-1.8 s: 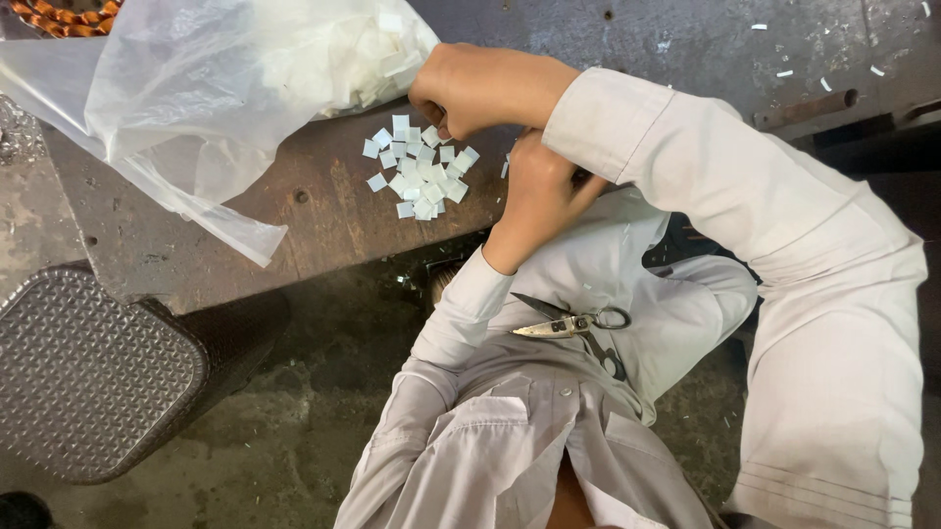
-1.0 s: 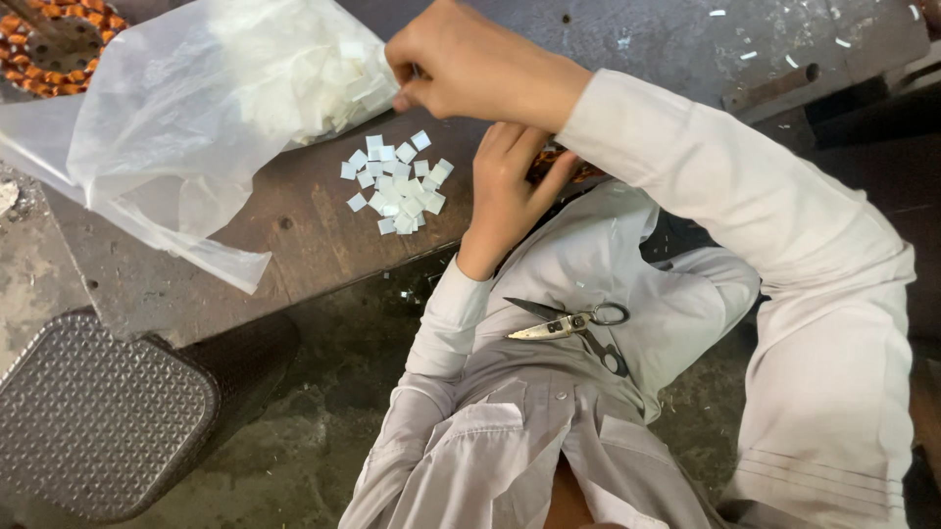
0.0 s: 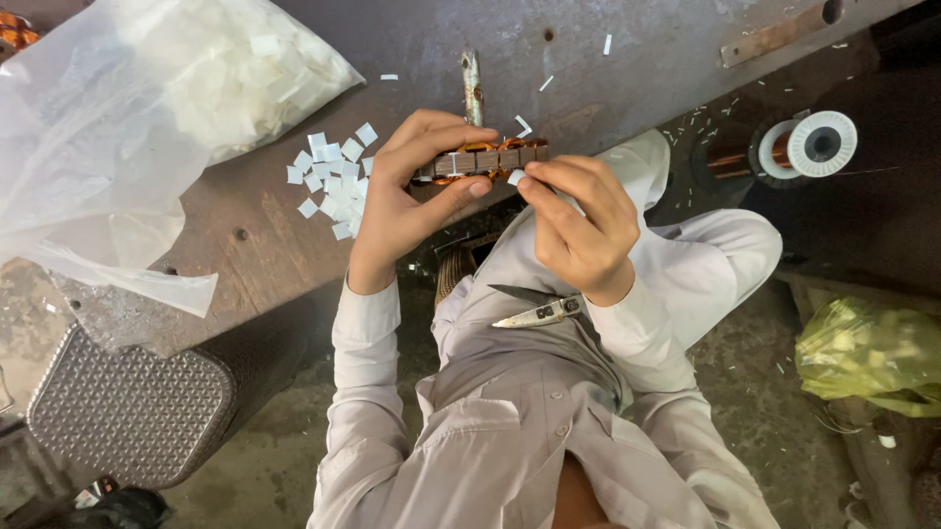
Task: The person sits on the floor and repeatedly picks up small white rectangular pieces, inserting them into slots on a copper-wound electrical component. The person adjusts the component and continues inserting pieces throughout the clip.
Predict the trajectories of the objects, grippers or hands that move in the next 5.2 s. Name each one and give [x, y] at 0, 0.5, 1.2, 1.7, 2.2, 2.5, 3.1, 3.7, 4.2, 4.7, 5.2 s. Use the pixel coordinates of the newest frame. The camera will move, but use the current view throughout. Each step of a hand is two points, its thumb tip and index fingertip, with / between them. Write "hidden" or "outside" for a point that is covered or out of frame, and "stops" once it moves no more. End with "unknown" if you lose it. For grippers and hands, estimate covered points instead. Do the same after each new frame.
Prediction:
copper-wound stator with metal shaft: [481, 160] [484, 162] [485, 158] [475, 161] [471, 158] [465, 160] [472, 159] [498, 175] [474, 151] [470, 154] [474, 162]
small white insulation piece: [516, 178] [508, 180] [507, 167] [505, 168] [504, 163] [503, 166] [505, 163] hidden hidden hidden hidden
left hand: [492, 187]/[487, 133] [496, 189]/[487, 140] [497, 180]/[486, 132] [495, 180]/[484, 135] [491, 177]/[477, 132] [487, 180]/[473, 134] [488, 186]/[475, 133] [518, 204]/[510, 160] [480, 170]/[468, 125] [478, 175]/[464, 128] [471, 181]/[456, 135]
right hand: [537, 181]/[529, 178] [530, 188]/[521, 187] [530, 180]/[509, 170] [525, 178]/[515, 175] [522, 182]/[506, 171] [524, 181]/[507, 171] [525, 179]/[497, 161] [546, 146]/[535, 142] [583, 178]/[567, 178] [542, 490]/[551, 454] outside

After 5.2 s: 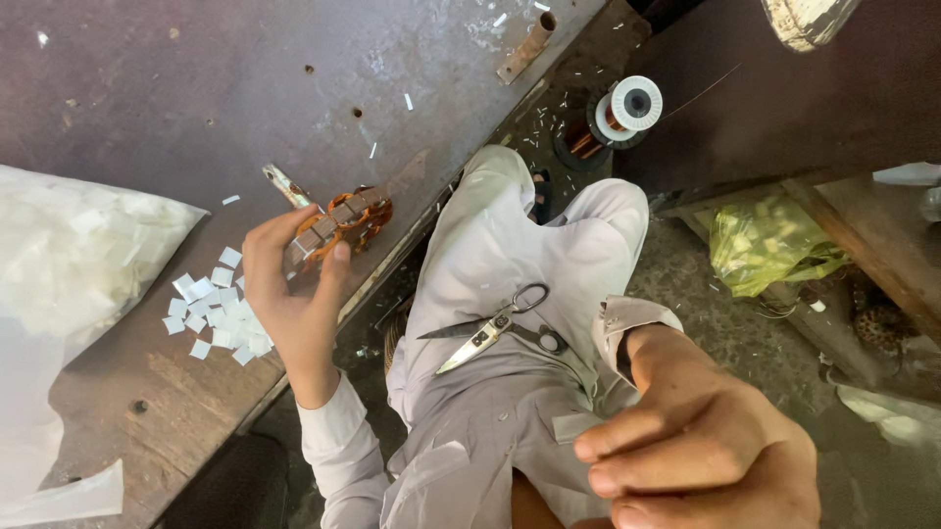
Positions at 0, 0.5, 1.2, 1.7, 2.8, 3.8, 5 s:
copper-wound stator with metal shaft: [338, 226] [340, 230] [343, 237] [342, 235] [338, 243] [339, 233] [356, 278]
small white insulation piece: hidden hidden hidden [381, 234] [361, 251] [365, 229] [368, 293]
left hand: [345, 243]/[311, 211] [349, 244]/[312, 211] [350, 250]/[320, 225] [360, 249]/[322, 221] [355, 262]/[327, 224] [359, 253]/[330, 211] [390, 296]/[342, 281]
right hand: [658, 513]/[674, 499] [669, 501]/[668, 491] [661, 413]/[666, 406] [395, 236]/[391, 225] [388, 250]/[367, 253] [393, 240]/[361, 235] [384, 311]/[363, 235]

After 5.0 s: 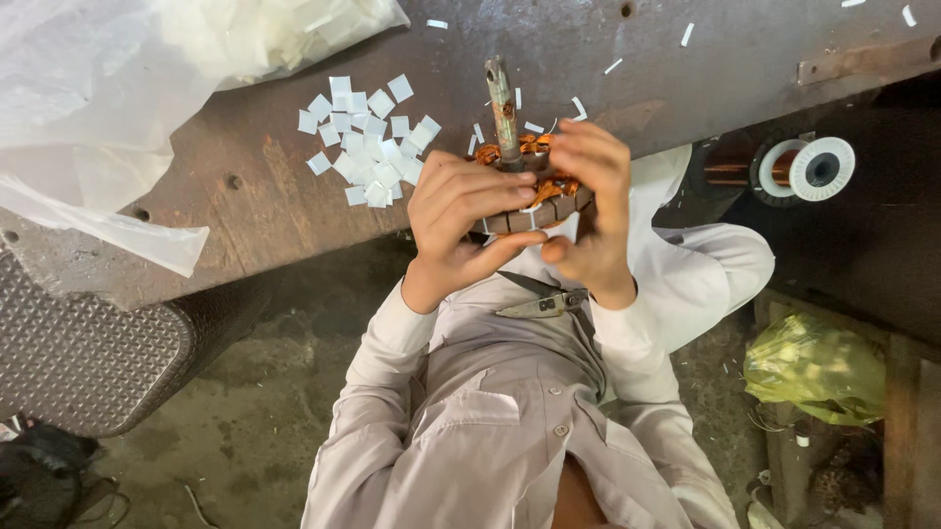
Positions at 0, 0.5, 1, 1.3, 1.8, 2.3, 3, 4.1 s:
copper-wound stator with metal shaft: [529, 195] [568, 160] [561, 168] [550, 157] [562, 155] [571, 155] [585, 158] [596, 158]
small white insulation piece: [532, 219] [533, 165] [515, 168] hidden hidden hidden hidden hidden
small white insulation piece: [400, 88] [400, 88] [400, 88] [400, 88] [400, 88] [400, 88] [400, 88] [635, 185]
left hand: [549, 235]/[521, 192] [548, 185]/[532, 140] [553, 178]/[549, 177] [568, 175]/[570, 167] [578, 175]/[605, 167] [573, 174]/[587, 168] [599, 177]/[606, 169] [589, 179]/[573, 154]
right hand: [541, 249]/[558, 153] [566, 178]/[627, 125] [573, 179]/[585, 173] [545, 160]/[552, 138] [406, 81]/[393, 62] [401, 46]/[377, 27] [416, 65]/[375, 46] [642, 196]/[655, 191]

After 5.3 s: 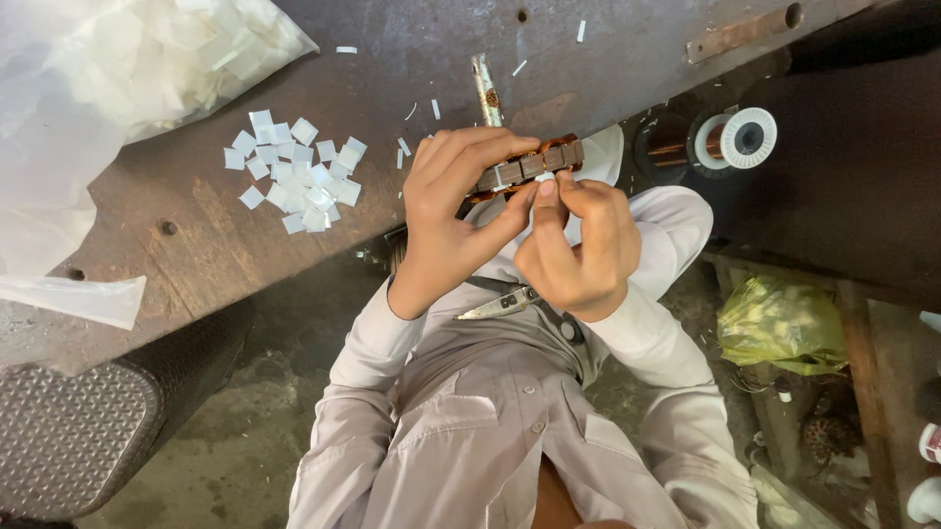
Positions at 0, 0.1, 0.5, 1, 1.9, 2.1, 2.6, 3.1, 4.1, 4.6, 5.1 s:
copper-wound stator with metal shaft: [522, 168] [523, 166] [535, 168] [522, 159] [513, 201] [505, 207] [499, 211] [465, 194] [449, 178] stops
small white insulation piece: [544, 176] [543, 174] [563, 173] [544, 166] [525, 223] [521, 234] [502, 240] [437, 200] hidden hidden hidden
small white insulation piece: [354, 148] [354, 148] [354, 148] [354, 148] [354, 148] [354, 148] [354, 148] [354, 148] [321, 140] [300, 114] [307, 125]
left hand: [530, 189]/[522, 144] [533, 187]/[524, 142] [531, 192]/[534, 140] [527, 184]/[524, 127] [536, 233]/[502, 191] [541, 246]/[508, 206] [518, 249]/[483, 208] [478, 216]/[458, 168] [477, 199]/[449, 151] [482, 200]/[453, 156] [487, 191]/[458, 149]
right hand: [561, 190]/[552, 175] [558, 186]/[548, 174] [564, 182]/[558, 172] [569, 194]/[554, 168] [520, 258]/[530, 168] [529, 272]/[535, 195] [507, 268]/[555, 205] [475, 209]/[503, 199] [336, 139]/[322, 135] [320, 108]/[306, 90] [326, 116]/[311, 104]

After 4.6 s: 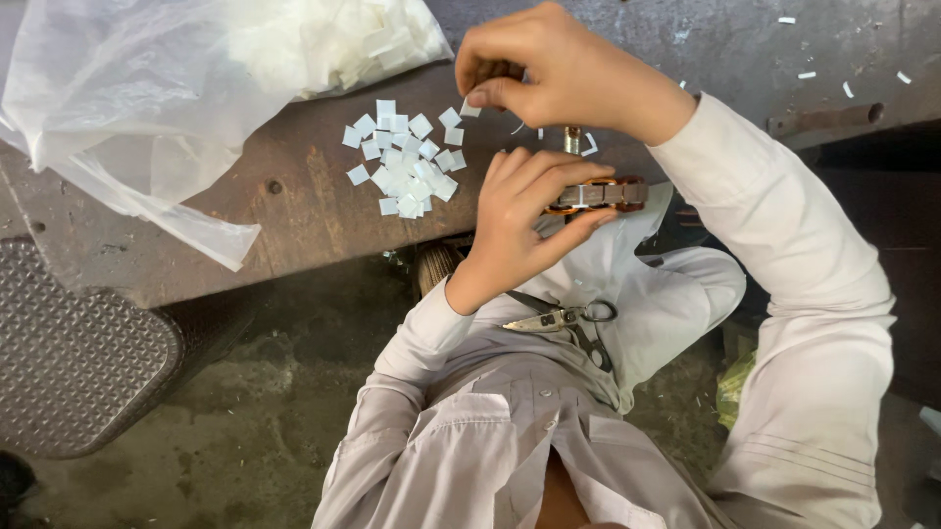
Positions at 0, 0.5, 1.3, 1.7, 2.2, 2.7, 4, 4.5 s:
copper-wound stator with metal shaft: [591, 195] [589, 189] [593, 191] [598, 191] [599, 196] [599, 191] [613, 174] [604, 176]
small white insulation piece: [470, 107] [454, 117] [666, 190] [639, 204] [619, 213] [618, 204] hidden [635, 181]
left hand: [609, 216]/[598, 172] [613, 209]/[603, 167] [611, 208]/[600, 167] [611, 211]/[601, 167] [604, 215]/[602, 173] [607, 207]/[606, 169] [602, 201]/[613, 150] [612, 195]/[611, 148]
right hand: [477, 106]/[472, 88] [463, 114]/[455, 101] [664, 189]/[674, 179] [644, 210]/[661, 204] [631, 218]/[637, 223] [627, 219]/[634, 212] [623, 208]/[643, 180] [653, 190]/[658, 185]

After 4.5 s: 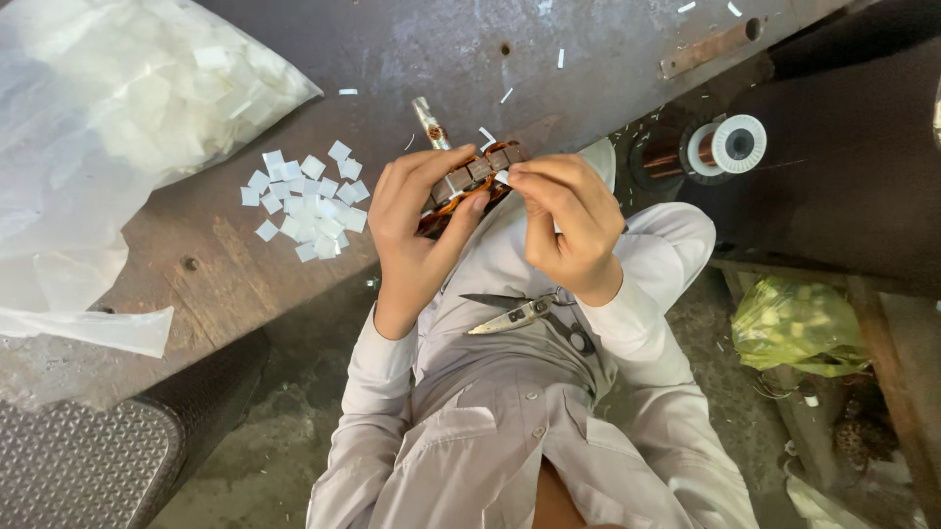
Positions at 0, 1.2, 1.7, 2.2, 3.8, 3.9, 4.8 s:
copper-wound stator with metal shaft: [468, 182] [476, 193] [480, 195] [480, 236] [459, 227] [459, 223] [439, 219]
small white insulation piece: [503, 178] [505, 194] [511, 188] [484, 250] hidden hidden hidden
small white insulation piece: [340, 151] [340, 151] [340, 151] [340, 151] [351, 90] [410, 57] [473, 228]
left hand: [485, 198]/[462, 153] [491, 205]/[476, 166] [497, 220]/[483, 179] [498, 260]/[463, 228] [495, 271]/[454, 242] [488, 261]/[456, 230] [452, 238]/[435, 193]
right hand: [526, 181]/[520, 177] [516, 198]/[511, 205] [515, 203]/[509, 208] [483, 278]/[494, 205] [367, 96]/[369, 83] [427, 67]/[430, 62] [490, 232]/[491, 231]

